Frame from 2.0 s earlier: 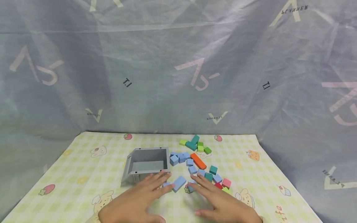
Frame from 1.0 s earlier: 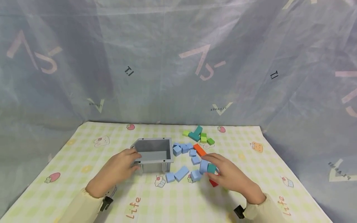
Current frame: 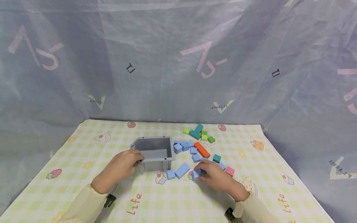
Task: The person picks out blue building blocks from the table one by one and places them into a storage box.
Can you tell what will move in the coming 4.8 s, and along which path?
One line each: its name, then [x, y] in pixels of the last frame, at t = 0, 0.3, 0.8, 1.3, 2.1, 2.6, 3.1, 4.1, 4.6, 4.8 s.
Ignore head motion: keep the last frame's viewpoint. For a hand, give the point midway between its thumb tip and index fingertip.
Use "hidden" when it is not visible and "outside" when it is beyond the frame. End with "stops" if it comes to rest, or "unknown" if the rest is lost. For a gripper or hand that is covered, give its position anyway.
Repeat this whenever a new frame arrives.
light blue cube block: [197, 175] [197, 176] [199, 176] [202, 164] [152, 145] [144, 155] stops
right hand: [196, 175] [196, 176] [197, 177] [201, 164] [150, 145] [143, 156] [142, 157] [148, 145] [174, 137] [187, 138]

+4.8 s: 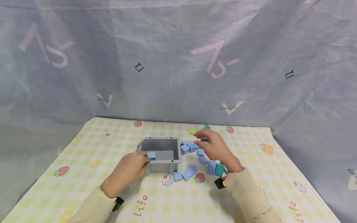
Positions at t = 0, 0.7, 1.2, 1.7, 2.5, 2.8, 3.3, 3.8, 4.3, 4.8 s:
light blue rectangular block: [211, 167] [211, 167] [211, 166] [211, 166] [211, 166] [211, 166] [214, 161] [211, 151] [185, 143] [162, 151]
right hand: [195, 140] [207, 161] [207, 168] [207, 168] [207, 168] [207, 168] [212, 162] [208, 150] [181, 143] [158, 151]

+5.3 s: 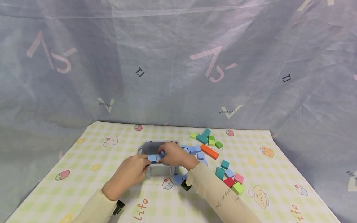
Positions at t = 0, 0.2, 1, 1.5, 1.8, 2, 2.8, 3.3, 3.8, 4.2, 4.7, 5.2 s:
right hand: [158, 158] [158, 160] [157, 161] [154, 160] [154, 157] [161, 153] [216, 154] [226, 171] [226, 174] [226, 174] [226, 174] [229, 171]

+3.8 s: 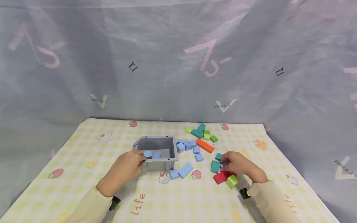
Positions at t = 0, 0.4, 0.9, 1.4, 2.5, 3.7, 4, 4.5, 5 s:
small light blue block: [224, 166] [225, 166] [225, 166] [225, 164] [182, 130] [157, 153] [158, 153] [157, 153] hidden
right hand: [221, 168] [221, 167] [221, 167] [224, 165] [181, 131] [154, 155] [154, 154] stops

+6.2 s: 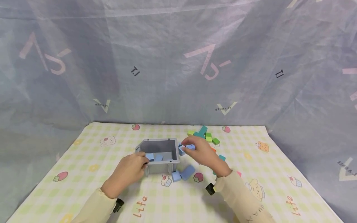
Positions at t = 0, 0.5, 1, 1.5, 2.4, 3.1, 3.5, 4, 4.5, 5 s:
small light blue block: [201, 160] [201, 160] [200, 159] [200, 160] [200, 160] [200, 160] [200, 160] [202, 160] [205, 155] [192, 145]
right hand: [182, 148] [197, 155] [198, 161] [198, 163] [197, 164] [198, 163] [198, 163] [200, 162] [204, 156] [188, 146]

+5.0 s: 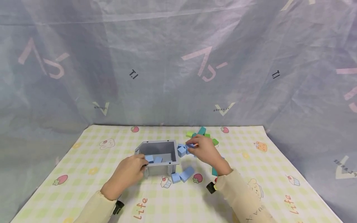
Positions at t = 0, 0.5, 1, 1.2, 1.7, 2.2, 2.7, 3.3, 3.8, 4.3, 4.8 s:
small light blue block: [191, 146] [165, 154] [160, 157] [160, 157] hidden hidden hidden hidden hidden hidden hidden
right hand: [187, 147] [161, 156] [156, 158] [156, 158] [157, 156] [168, 144] [190, 141] [187, 163] [183, 173] [184, 177] [183, 177]

